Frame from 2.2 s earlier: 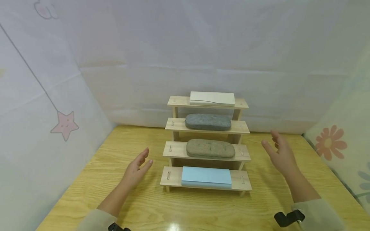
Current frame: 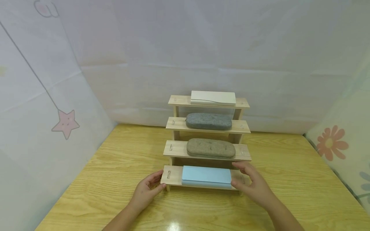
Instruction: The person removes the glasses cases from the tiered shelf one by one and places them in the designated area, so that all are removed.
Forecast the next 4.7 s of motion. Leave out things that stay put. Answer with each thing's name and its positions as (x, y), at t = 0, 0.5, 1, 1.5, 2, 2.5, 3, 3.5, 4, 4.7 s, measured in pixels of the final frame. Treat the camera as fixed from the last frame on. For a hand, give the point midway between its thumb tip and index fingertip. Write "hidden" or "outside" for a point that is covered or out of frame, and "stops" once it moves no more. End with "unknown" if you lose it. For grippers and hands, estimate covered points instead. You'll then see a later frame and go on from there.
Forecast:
light blue glasses case: (206, 176) (206, 176) (207, 176) (207, 176) (207, 176) (211, 173) (216, 170) (228, 161) (246, 153) (268, 147)
right hand: (227, 173) (216, 176) (210, 178) (209, 178) (210, 179) (214, 176) (219, 173) (232, 165) (251, 157) (272, 150)

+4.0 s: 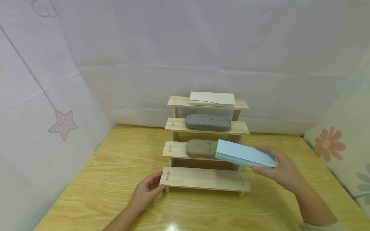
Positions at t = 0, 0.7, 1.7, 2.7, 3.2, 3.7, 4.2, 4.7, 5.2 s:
light blue glasses case: (245, 154) (267, 148) (281, 150) (278, 159) (274, 165) (274, 165) (273, 166) (273, 164) (273, 161)
right hand: (250, 157) (271, 151) (285, 152) (281, 163) (277, 167) (276, 169) (276, 169) (276, 167) (278, 164)

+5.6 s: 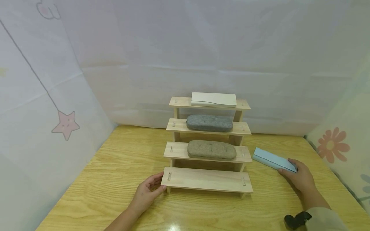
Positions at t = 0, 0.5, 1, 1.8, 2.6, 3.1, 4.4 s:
right hand: (280, 163) (282, 157) (273, 150) (254, 147) (233, 148) (225, 149) (212, 150)

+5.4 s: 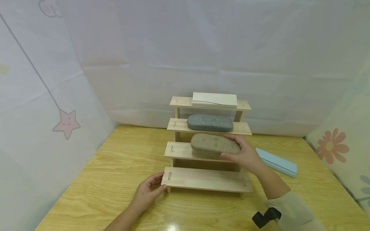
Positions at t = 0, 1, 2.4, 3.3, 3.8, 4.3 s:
tan oval glasses case: (216, 144) (241, 137) (282, 146) (288, 159) (285, 164) (281, 172)
right hand: (218, 145) (245, 137) (286, 146) (291, 160) (289, 166) (285, 172)

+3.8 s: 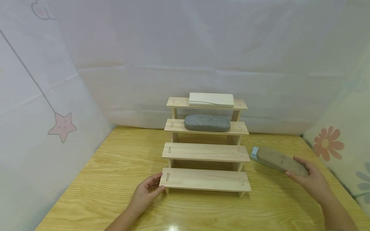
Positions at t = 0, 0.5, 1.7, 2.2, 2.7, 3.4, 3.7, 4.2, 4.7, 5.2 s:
tan oval glasses case: (282, 162) (278, 169) (274, 170) (273, 169) (274, 165) (275, 163) (275, 163) (268, 163) stops
right hand: (286, 164) (282, 170) (277, 174) (278, 171) (280, 167) (283, 164) (283, 162) (278, 150) (274, 140) (261, 128)

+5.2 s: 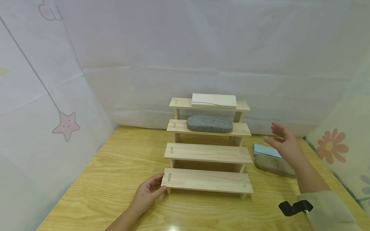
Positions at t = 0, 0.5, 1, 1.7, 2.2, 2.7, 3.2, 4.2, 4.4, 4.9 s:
gray oval glasses case: (210, 124) (210, 124) (210, 124) (210, 124) (209, 124) (210, 124) (209, 124) (212, 122) (214, 122) (222, 121)
right hand: (264, 130) (249, 126) (238, 124) (224, 123) (217, 123) (212, 123) (209, 124) (213, 122) (215, 122) (223, 122)

